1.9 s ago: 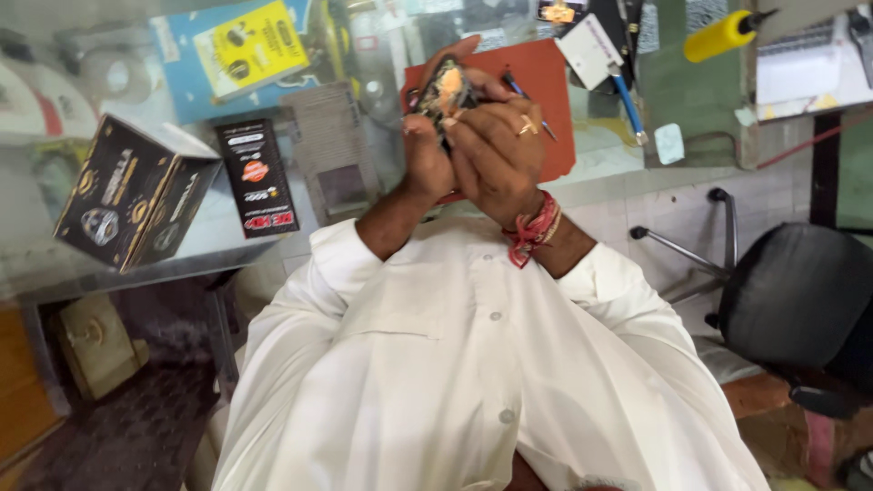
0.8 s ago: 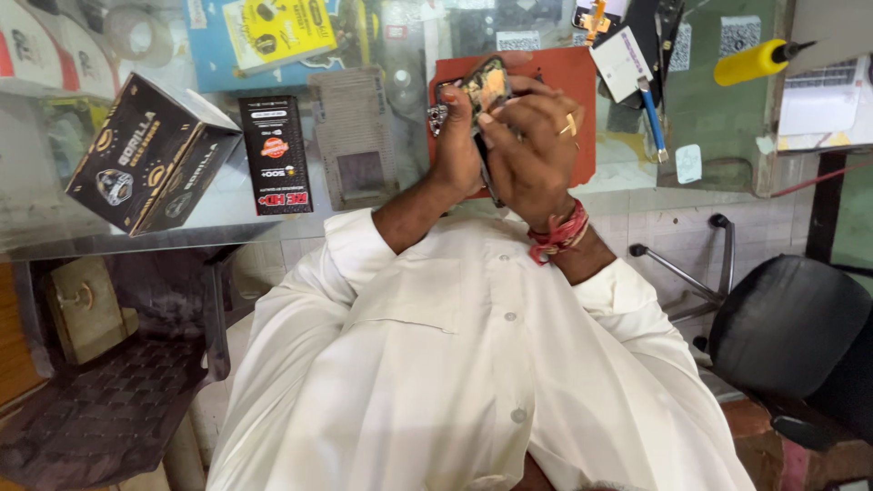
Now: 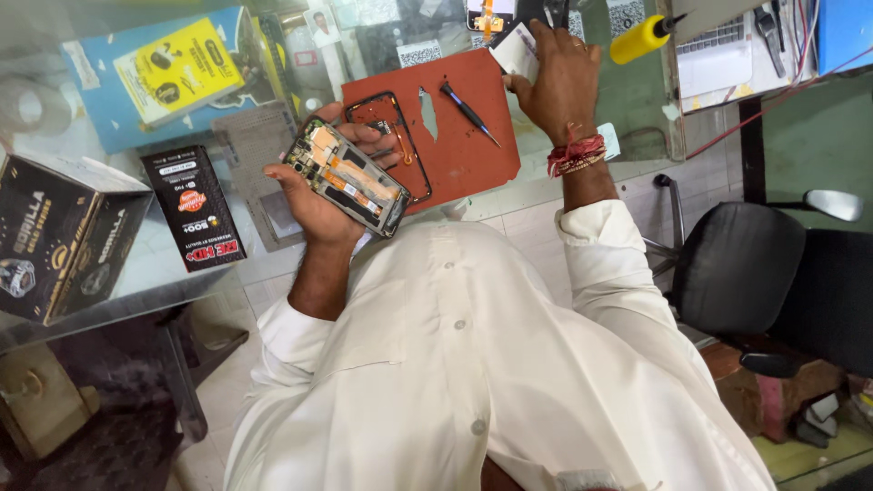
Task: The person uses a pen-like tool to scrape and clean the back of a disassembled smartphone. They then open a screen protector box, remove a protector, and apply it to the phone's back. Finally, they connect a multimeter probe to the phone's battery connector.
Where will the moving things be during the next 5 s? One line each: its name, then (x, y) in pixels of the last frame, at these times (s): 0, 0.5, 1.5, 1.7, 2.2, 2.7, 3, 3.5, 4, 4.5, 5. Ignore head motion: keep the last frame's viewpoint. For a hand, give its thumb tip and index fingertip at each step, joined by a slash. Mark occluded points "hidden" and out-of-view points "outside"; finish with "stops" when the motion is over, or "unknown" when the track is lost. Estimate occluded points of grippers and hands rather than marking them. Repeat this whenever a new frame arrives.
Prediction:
disassembled smartphone: (348, 177) (354, 180) (386, 183) (385, 179) (387, 182) (389, 177) (390, 173) (396, 174) (390, 156) (390, 147) (403, 154)
white phone battery: (516, 52) (541, 35) (395, 207) (391, 206) (392, 209) (392, 204) (394, 203) (397, 203) (392, 179) (392, 165) hidden
left hand: (263, 173)/(336, 105) (268, 177)/(343, 107) (319, 196)/(382, 118) (321, 198)/(387, 118) (328, 204)/(393, 125) (340, 195)/(404, 112) (336, 196)/(404, 111) (345, 195)/(411, 113) (323, 154)/(391, 91) (331, 128)/(385, 85) (392, 142)/(387, 126)
right hand: (505, 80)/(536, 20) (568, 21)/(567, 29) (398, 222)/(391, 161) (397, 222)/(390, 163) (397, 222)/(388, 165) (395, 216)/(391, 159) (397, 214)/(399, 157) (400, 214)/(397, 157) (398, 196)/(401, 145) (411, 192)/(403, 159) (426, 180)/(421, 161)

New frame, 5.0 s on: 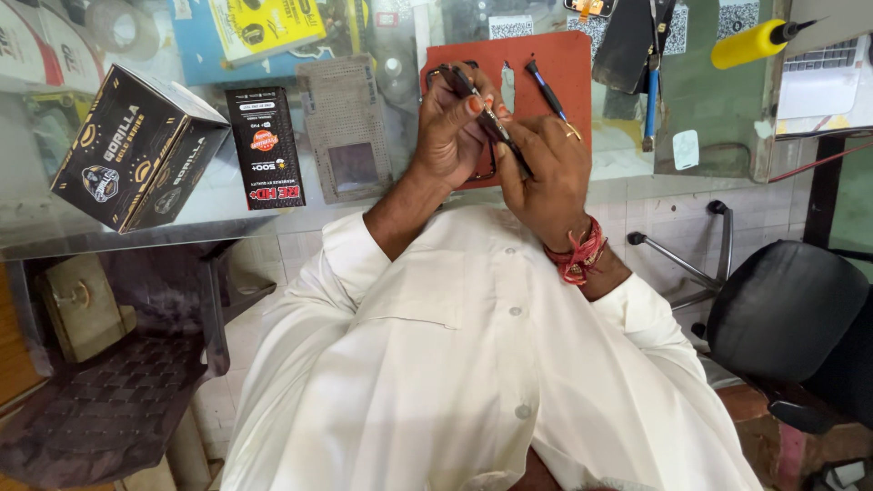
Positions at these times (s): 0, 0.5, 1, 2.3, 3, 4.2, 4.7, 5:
disassembled smartphone: (484, 116) (483, 126) (484, 129) (477, 129) (487, 134) (467, 121) stops
left hand: (475, 101)/(470, 86) (488, 107)/(480, 98) (492, 111)/(476, 92) (493, 121)/(466, 96) (509, 128)/(475, 102) (490, 125)/(472, 87) stops
right hand: (503, 146)/(505, 124) (508, 138)/(510, 138) (509, 141)/(510, 140) (502, 148)/(506, 147) (521, 152)/(521, 152) (496, 150)/(497, 150) stops

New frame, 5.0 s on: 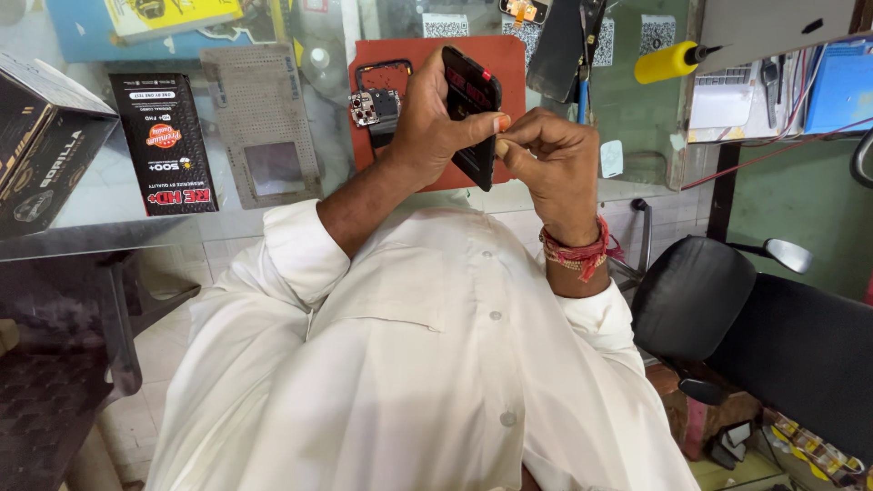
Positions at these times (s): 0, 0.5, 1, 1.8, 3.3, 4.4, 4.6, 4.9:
disassembled smartphone: (472, 119) (474, 113) (487, 115) (475, 102) (348, 73) (380, 61) (383, 65) (375, 70)
left hand: (503, 120)/(477, 82) (498, 99)/(478, 70) (476, 74)/(488, 67) (422, 68)/(510, 104) (274, 64)/(385, 51) (307, 35)/(394, 18) (312, 33)/(394, 18) (310, 41)/(391, 20)
right hand: (501, 147)/(501, 148) (506, 133)/(504, 126) (506, 98)/(508, 99) (500, 80)/(493, 88) (523, 103)/(547, 83) (430, 183)/(448, 137) (427, 181)/(440, 138) (470, 151)/(480, 149)

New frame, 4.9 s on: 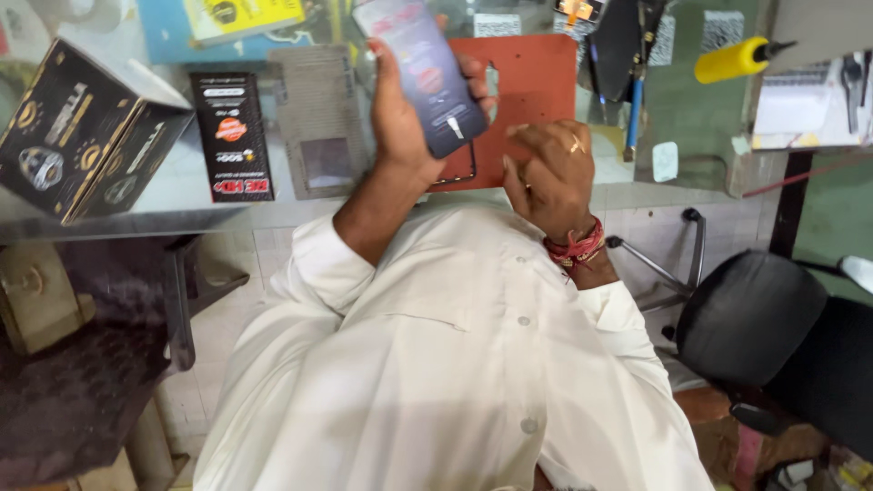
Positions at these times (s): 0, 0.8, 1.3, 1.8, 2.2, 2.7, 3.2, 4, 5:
disassembled smartphone: (423, 75) (442, 83) (331, 70) (366, 78) (466, 83) (507, 106) (495, 131) (492, 139) (497, 143)
white phone battery: hidden hidden hidden hidden hidden (496, 129) (491, 154) (486, 158) (489, 162)
left hand: (363, 49)/(440, 27) (385, 67)/(462, 39) (284, 78)/(352, 17) (331, 84)/(385, 36) (465, 81)/(480, 46) (464, 75)/(486, 73) (447, 83)/(529, 86) (439, 86)/(523, 105) (449, 95)/(528, 110)
right hand: (511, 155)/(521, 154) (489, 188)/(495, 165) (522, 186)/(539, 112) (477, 152)/(504, 65) (472, 164)/(489, 127) (524, 160)/(517, 131) (544, 120)/(551, 114) (536, 108)/(547, 112) (540, 116)/(547, 123)

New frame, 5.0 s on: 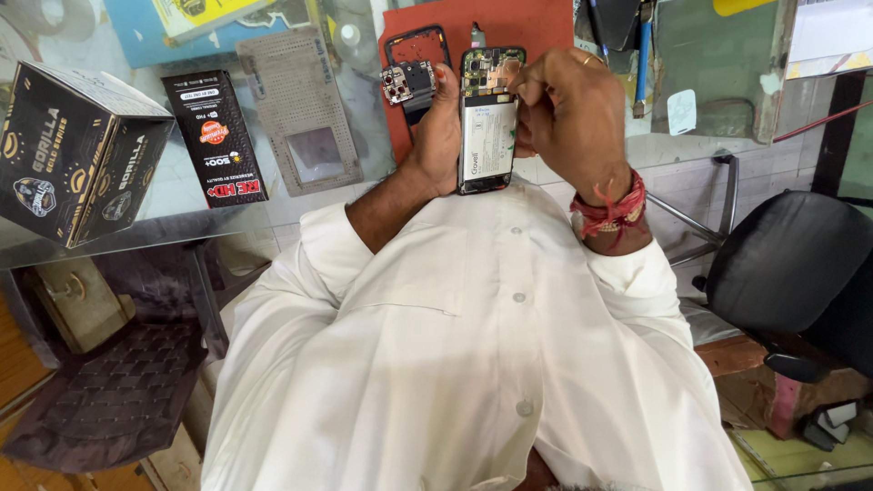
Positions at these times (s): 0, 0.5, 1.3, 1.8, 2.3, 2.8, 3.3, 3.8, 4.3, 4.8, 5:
disassembled smartphone: (490, 120) (491, 119) (485, 121) (470, 121) (467, 127) (301, 116) (297, 71) (331, 56) (305, 73) stops
white phone battery: (487, 138) (490, 138) (497, 139) (475, 140) (480, 154) (562, 72) (539, 87) stops
yellow squeeze bottle with black nozzle: (741, 4) (741, 4) (741, 4) (741, 4) (741, 4) (741, 4) (741, 4) (741, 4) (776, 50) (636, 201) (614, 129)
left hand: (432, 72)/(522, 80) (438, 72)/(527, 86) (454, 67)/(525, 86) (431, 78)/(492, 71) (429, 81)/(491, 78) (304, 71)/(284, 54) (316, 67)/(251, 23) (364, 75)/(301, 14) (473, 113)/(449, 66) (506, 114)/(493, 71) (481, 121)/(462, 76)
right hand: (533, 88)/(540, 96) (533, 89)/(544, 98) (540, 88)/(540, 94) (497, 101)/(489, 94) (502, 126)/(497, 112) (573, 89)/(585, 86) (562, 140)/(549, 121) (710, 61)/(769, 45) (742, 62)/(795, 34) (620, 197)/(642, 184) (598, 127)/(616, 119)

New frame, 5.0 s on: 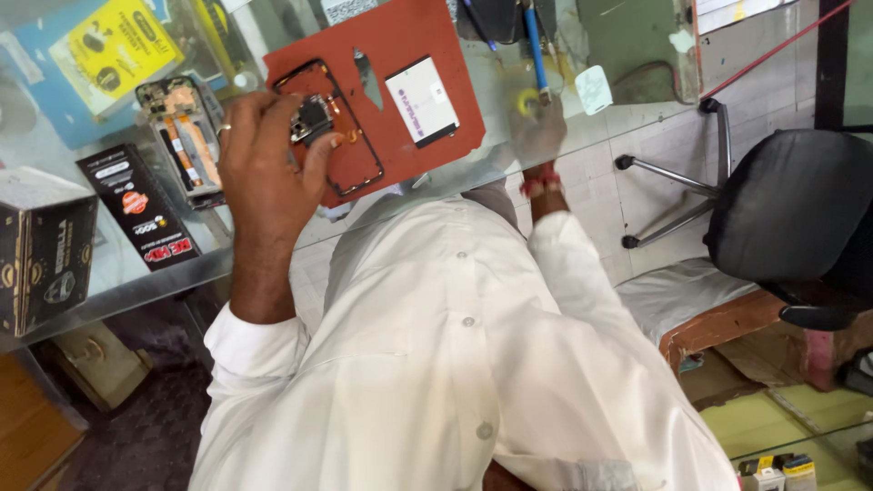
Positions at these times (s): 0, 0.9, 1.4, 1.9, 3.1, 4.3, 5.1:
red multimeter probe lead: (757, 64) (757, 64) (757, 64) (757, 64) (702, 70) (760, 16) (834, 90)
left hand: (338, 140)/(297, 102) (289, 172)/(237, 127) (250, 162)/(238, 130) (255, 172)/(251, 139) (385, 202)/(385, 163) (669, 28)/(671, 12) (804, 115)/(815, 102)
right hand: (514, 105)/(531, 93) (498, 183)/(502, 192) (437, 118)/(460, 99) (454, 100)/(481, 78) (685, 86)/(674, 84) (713, 109)/(712, 105) (667, 159)/(664, 131)

